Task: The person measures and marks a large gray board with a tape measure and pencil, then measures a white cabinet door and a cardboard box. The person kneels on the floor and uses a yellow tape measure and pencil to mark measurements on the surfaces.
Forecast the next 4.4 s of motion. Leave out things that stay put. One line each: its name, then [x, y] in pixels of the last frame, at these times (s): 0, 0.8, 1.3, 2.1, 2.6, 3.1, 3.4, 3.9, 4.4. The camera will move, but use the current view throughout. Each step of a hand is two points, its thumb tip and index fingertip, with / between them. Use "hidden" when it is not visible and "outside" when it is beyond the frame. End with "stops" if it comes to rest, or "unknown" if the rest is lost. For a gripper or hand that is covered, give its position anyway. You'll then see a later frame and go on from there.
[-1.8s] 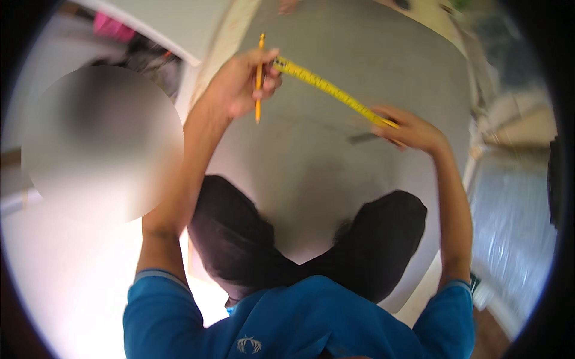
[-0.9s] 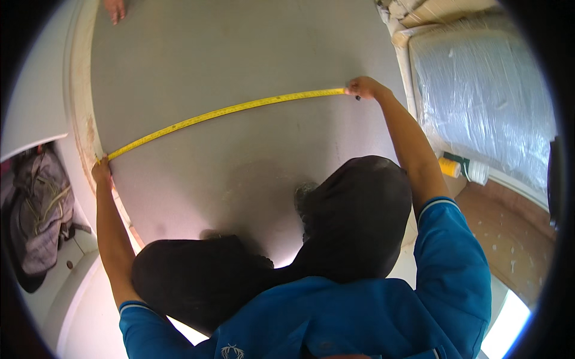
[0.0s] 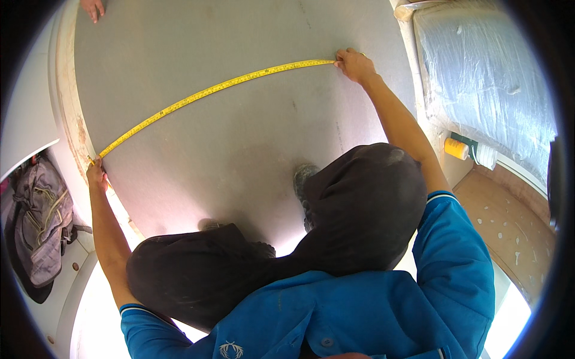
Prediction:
yellow tape measure: [339, 61] [331, 68] [328, 67] [328, 68] [327, 67] [332, 67] [329, 67] stops
right hand: [335, 62]/[341, 58] [325, 69]/[338, 69] stops

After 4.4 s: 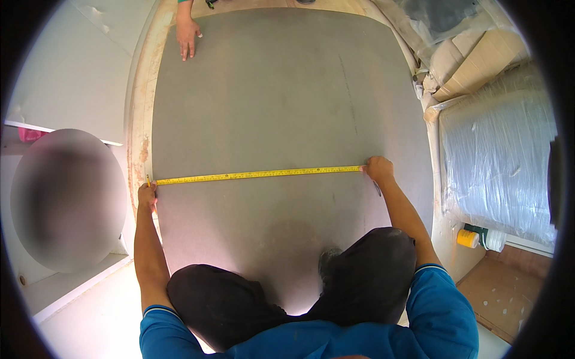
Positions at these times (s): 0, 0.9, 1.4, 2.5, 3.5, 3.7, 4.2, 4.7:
left hand: [155, 181]/[156, 185] [152, 181]/[151, 187] [150, 181]/[151, 186] [151, 180]/[151, 187] [151, 180]/[153, 187] [151, 185]/[152, 190] [153, 184]/[155, 188] [143, 191]/[142, 196]

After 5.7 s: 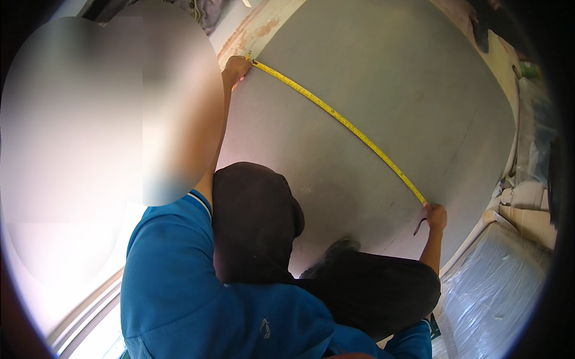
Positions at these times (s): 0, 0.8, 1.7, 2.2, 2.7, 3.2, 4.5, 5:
yellow tape measure: [428, 207] [428, 206] [429, 209] [425, 223] [362, 229] [403, 202] [412, 199] [400, 210]
yellow pencil: [244, 61] [239, 54] [244, 58] [248, 31] [420, 85] [406, 167] [404, 165] [405, 160]
left hand: [254, 62]/[251, 66] [246, 56]/[242, 61] [244, 58]/[241, 65] [252, 25]/[254, 30] [425, 97]/[418, 97] [412, 174]/[406, 176] [411, 171]/[404, 174] [410, 170]/[407, 170]
right hand: [425, 205]/[431, 212] [423, 203]/[429, 210] [423, 204]/[429, 210] [416, 221]/[416, 222] [371, 214]/[363, 218] [413, 183]/[407, 185] [424, 181]/[417, 185] [412, 194]/[405, 201]

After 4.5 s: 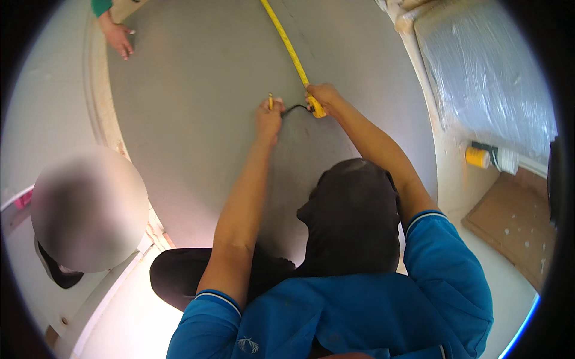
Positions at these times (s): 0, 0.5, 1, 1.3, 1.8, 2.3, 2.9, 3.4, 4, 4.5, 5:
yellow tape measure: [316, 107] [322, 124] [331, 121] [330, 123] [330, 125] [327, 127] stops
yellow pencil: [270, 104] [265, 102] [261, 104] [262, 105] [266, 104] [303, 101] [304, 103] [302, 106] [302, 107] [276, 105] [277, 89]
left hand: [280, 100]/[281, 108] [277, 100]/[278, 103] [274, 103]/[275, 107] [274, 104]/[276, 107] [276, 104]/[277, 107] [299, 107]/[306, 93] [299, 108]/[305, 94] [298, 114]/[305, 95] [297, 113]/[303, 97] [288, 93]/[288, 91] [277, 82]/[282, 86]
right hand: [305, 86]/[306, 95] [312, 104]/[316, 114] [318, 103]/[323, 114] [316, 104]/[323, 116] [316, 105]/[323, 112] [316, 107]/[323, 110] [311, 102]/[323, 111] [311, 105]/[321, 114] stops

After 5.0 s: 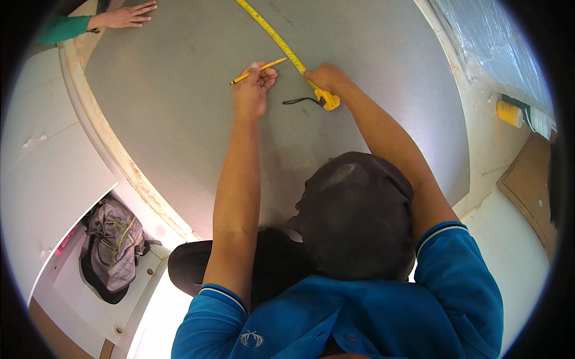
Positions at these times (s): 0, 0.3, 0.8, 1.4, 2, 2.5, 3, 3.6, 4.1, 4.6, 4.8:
yellow pencil: [258, 71] [261, 74] [261, 73] [265, 73] [270, 73] [274, 74] stops
left hand: [255, 64]/[263, 66] [275, 66]/[269, 69] [272, 66]/[271, 66] [282, 68]/[281, 66] [287, 68]/[285, 66] [289, 71]/[288, 71] stops

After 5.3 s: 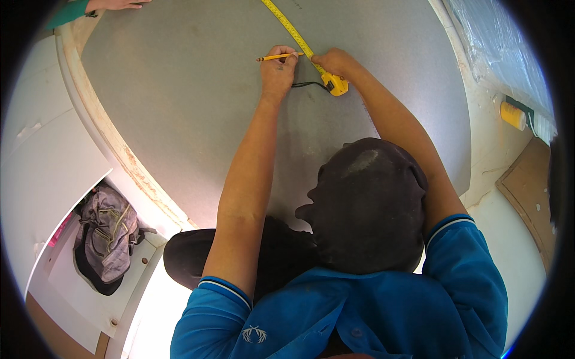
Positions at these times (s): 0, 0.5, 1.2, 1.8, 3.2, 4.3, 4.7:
yellow pencil: [281, 57] [282, 56] [283, 57] [283, 58] [279, 58] [284, 58] [264, 54]
left hand: [296, 55]/[295, 54] [296, 55]/[295, 55] [298, 54]/[296, 55] [298, 55]/[296, 55] [296, 54]/[293, 55] [299, 55]/[296, 56] [273, 46]/[279, 50]

